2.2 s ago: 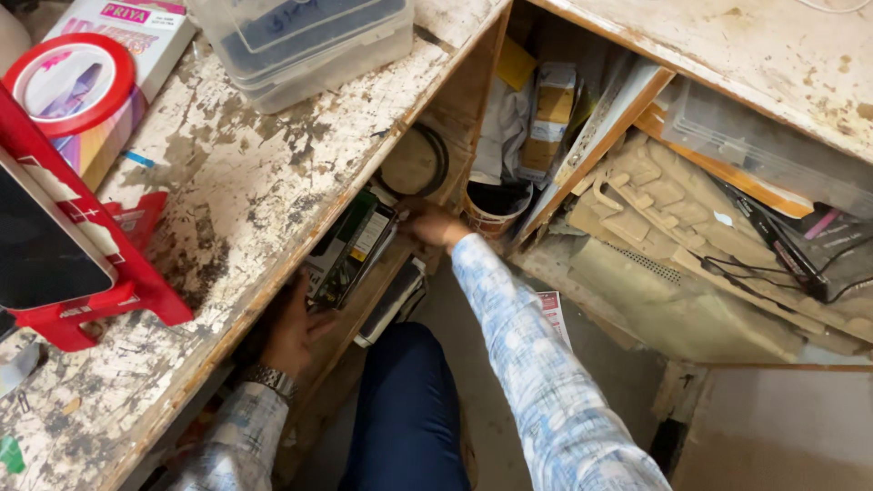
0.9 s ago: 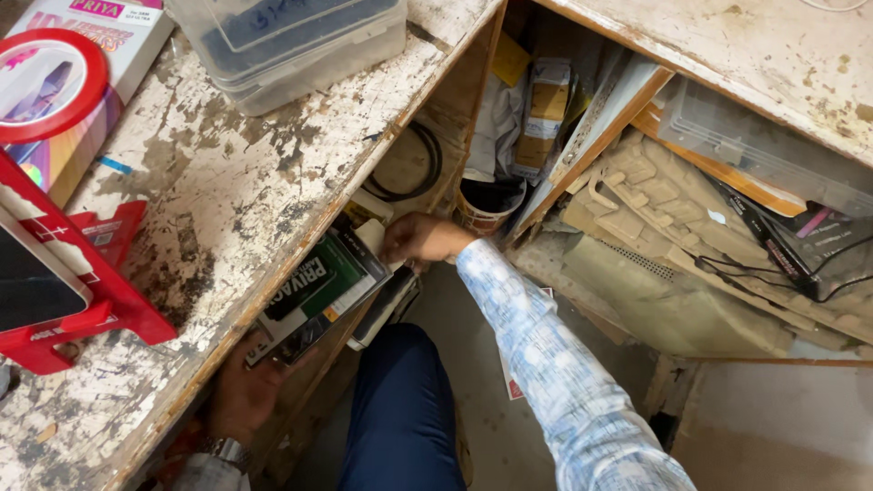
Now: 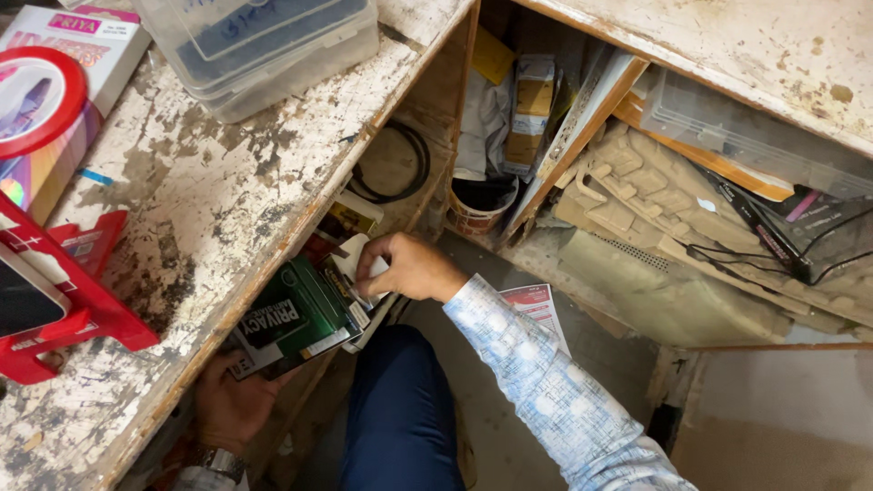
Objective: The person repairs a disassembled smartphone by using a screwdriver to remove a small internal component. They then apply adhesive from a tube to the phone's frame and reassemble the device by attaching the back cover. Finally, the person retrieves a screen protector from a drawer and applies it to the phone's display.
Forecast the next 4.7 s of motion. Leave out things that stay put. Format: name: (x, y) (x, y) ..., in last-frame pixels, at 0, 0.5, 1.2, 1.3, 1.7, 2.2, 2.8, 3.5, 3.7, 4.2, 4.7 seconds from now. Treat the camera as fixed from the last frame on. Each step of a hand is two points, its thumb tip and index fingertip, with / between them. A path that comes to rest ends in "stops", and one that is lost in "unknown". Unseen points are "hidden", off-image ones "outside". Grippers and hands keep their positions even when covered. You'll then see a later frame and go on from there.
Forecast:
stack of green privacy screen protector packs: (291, 318) (299, 327) (306, 342) (311, 347) (304, 337) (327, 300) (326, 281) (311, 324) (309, 320) (318, 325) (321, 325)
black screen protector with yellow shield logo: hidden hidden hidden hidden hidden (416, 225) (420, 208) (408, 218) (410, 222) (423, 226) (388, 276)
left hand: (236, 350)/(258, 332) (240, 356)/(254, 339) (252, 364)/(257, 343) (254, 366)/(260, 347) (250, 366)/(255, 347) (296, 336)/(304, 328) (290, 321)/(298, 310) (261, 360)/(269, 333) (260, 363)/(270, 330) (263, 367)/(273, 335) (285, 364)/(294, 336)
right hand: (365, 290)/(365, 278) (372, 298)/(368, 287) (382, 319)/(379, 310) (385, 322)/(382, 308) (377, 298)/(375, 290) (442, 210)/(444, 200) (461, 183)/(459, 168) (461, 190)/(461, 178) (464, 199)/(468, 181) (474, 198)/(477, 175) (415, 274)/(410, 257)

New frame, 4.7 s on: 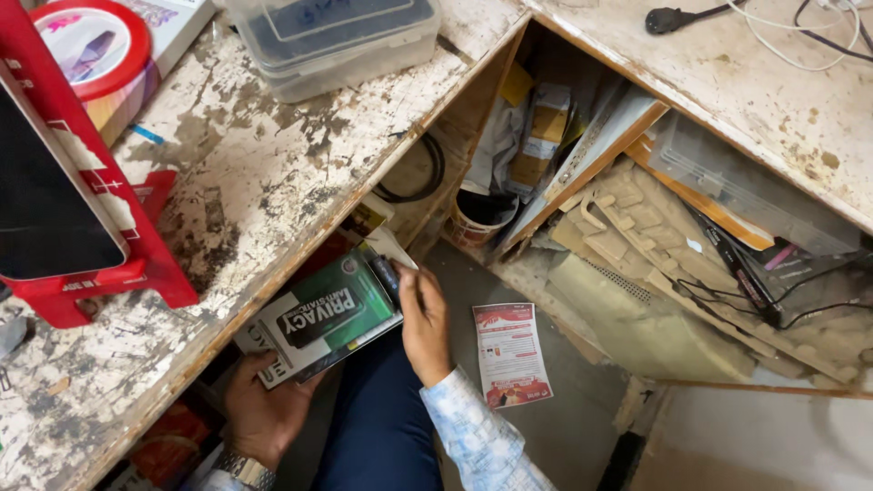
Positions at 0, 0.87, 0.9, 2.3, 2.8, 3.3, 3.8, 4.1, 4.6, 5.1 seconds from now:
stack of green privacy screen protector packs: (322, 315) (333, 270) (337, 271) (268, 310) stops
left hand: (269, 353)/(281, 326) (293, 285)/(304, 293) (293, 293)/(293, 294) outside outside outside outside outside outside outside/(79, 467)
right hand: (413, 278)/(409, 261) (367, 272)/(385, 238) (366, 271)/(386, 238) (209, 430)/(196, 407) (226, 413)/(219, 402) (188, 453)/(186, 447) (171, 462)/(178, 454) (176, 457)/(185, 452) (206, 414)/(199, 408) (159, 402)/(156, 355)

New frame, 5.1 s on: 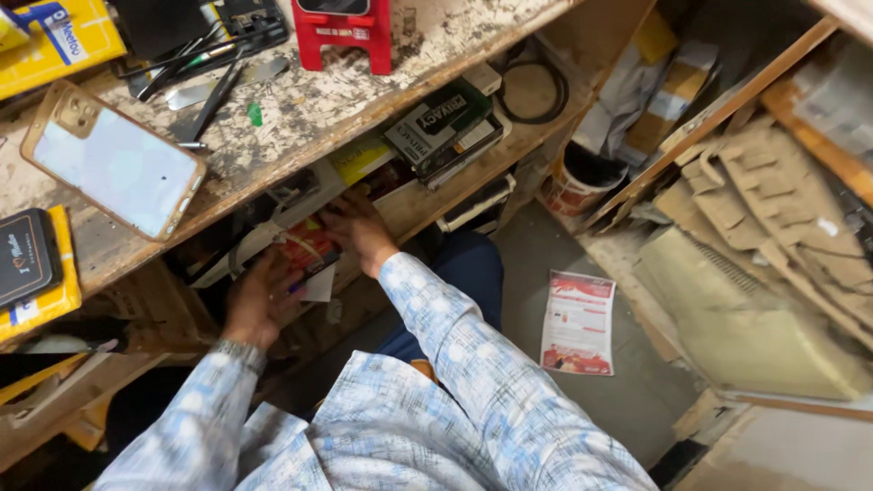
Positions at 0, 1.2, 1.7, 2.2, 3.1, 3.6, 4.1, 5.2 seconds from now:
rubber-banded bundle of glass protector packs: (293, 248) (264, 258) (273, 252) (276, 286) hidden hidden hidden hidden
white paper sleeve: hidden hidden hidden hidden (350, 252) (392, 258) (199, 344) outside
black ESD anti-static backing sheet: hidden hidden hidden hidden hidden hidden (159, 255) outside
tempered glass screen protector: hidden hidden hidden hidden hidden hidden (203, 336) outside
left hand: (264, 253)/(280, 255) (232, 236)/(264, 239) (285, 261)/(285, 260) (331, 240)/(341, 212) (349, 232)/(342, 224) (290, 280)/(287, 271) (34, 365)/(73, 331) outside
right hand: (337, 222)/(338, 192) (281, 264)/(285, 211) (341, 246)/(339, 240) (329, 252)/(340, 248) (355, 246)/(362, 251) (444, 279)/(449, 265) (294, 363)/(296, 328) outside

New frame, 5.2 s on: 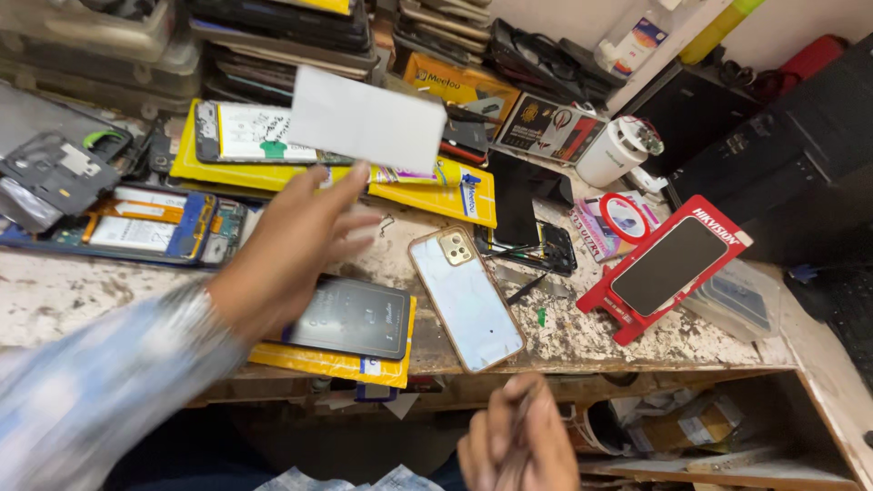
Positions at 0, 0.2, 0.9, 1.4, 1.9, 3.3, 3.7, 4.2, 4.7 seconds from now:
white paper sleeve: (367, 120) (342, 135) stops
black ESD anti-static backing sheet: (518, 436) (506, 435) (408, 400) (412, 395) (411, 394) hidden hidden (350, 286) (373, 327)
tempered glass screen protector: (518, 436) (504, 435) (398, 402) (401, 396) (402, 397) hidden hidden (344, 287) (369, 328)
clear Meetoo Original Combo display film: (344, 315) (344, 315) (355, 323) (357, 327) (360, 310) (466, 322) (519, 263) (471, 237) (471, 237)
left hand: (353, 178)/(350, 183) (357, 368)/(372, 327) (359, 458)/(346, 428) (367, 464)/(348, 433) (370, 465)/(348, 453) outside/(412, 469) outside/(427, 474) (335, 311)/(360, 307) (285, 303)/(307, 298)
right hand: (553, 389)/(512, 386) (531, 410)/(494, 394) (241, 299)/(223, 296) (238, 311)/(237, 303) (343, 310)/(344, 300) (525, 322)/(528, 315) (571, 217)/(578, 209) (382, 374)/(409, 290) (396, 383)/(400, 310)

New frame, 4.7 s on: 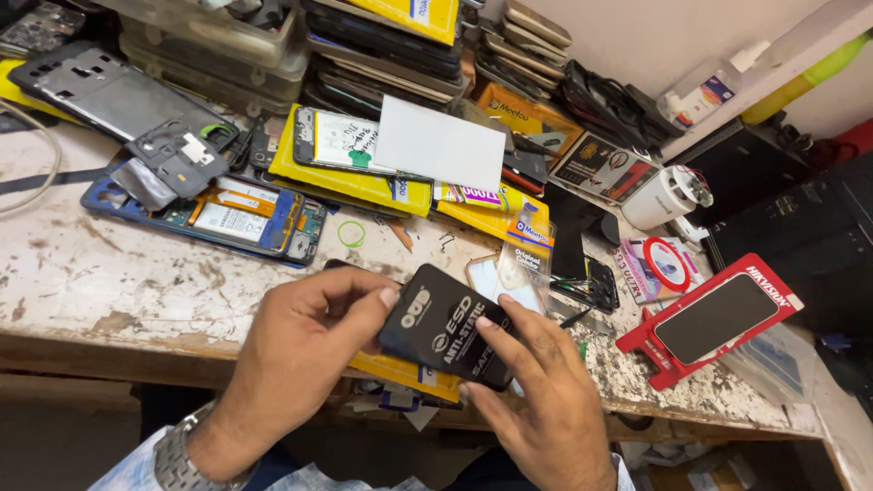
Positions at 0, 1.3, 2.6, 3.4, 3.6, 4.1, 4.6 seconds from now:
black ESD anti-static backing sheet: (453, 331) (390, 146) (390, 163) stops
tempered glass screen protector: (453, 331) (393, 311) (385, 308) stops
left hand: (387, 297)/(399, 296) (311, 139)/(308, 120) (315, 332)/(331, 241) (313, 332)/(333, 245) stops
right hand: (465, 388)/(485, 319) (469, 372)/(484, 308) (426, 371)/(424, 310) stops

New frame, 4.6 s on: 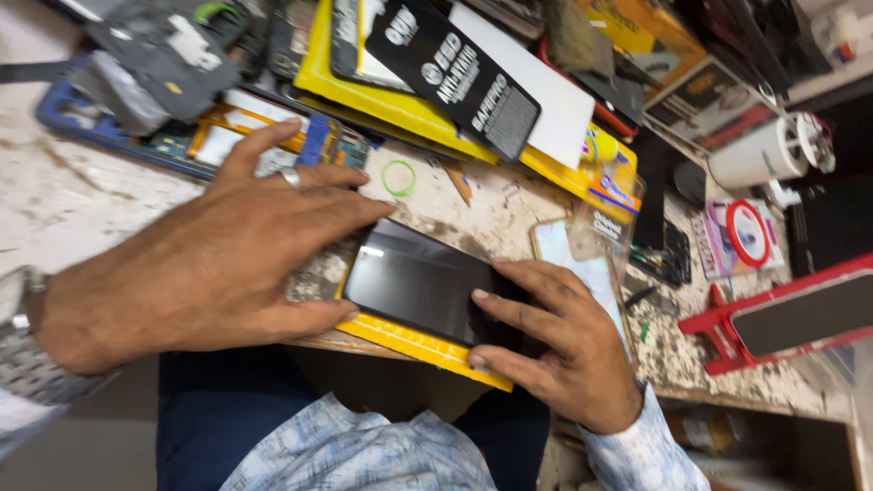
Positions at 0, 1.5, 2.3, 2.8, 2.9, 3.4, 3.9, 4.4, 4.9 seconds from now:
left hand: (347, 311)/(377, 202) (337, 314)/(368, 211) (339, 317)/(367, 210) (297, 356)/(329, 213) (271, 374)/(290, 218) (247, 408)/(210, 237) (262, 417)/(230, 252) (274, 383)/(247, 244) (306, 336)/(309, 256)
right hand: (474, 365)/(484, 295) (476, 374)/(486, 300) (475, 377)/(485, 302) (567, 389)/(656, 305) (608, 384)/(699, 330) (631, 403)/(705, 380) (615, 401)/(677, 376) (628, 397)/(656, 381) (620, 396)/(650, 381)

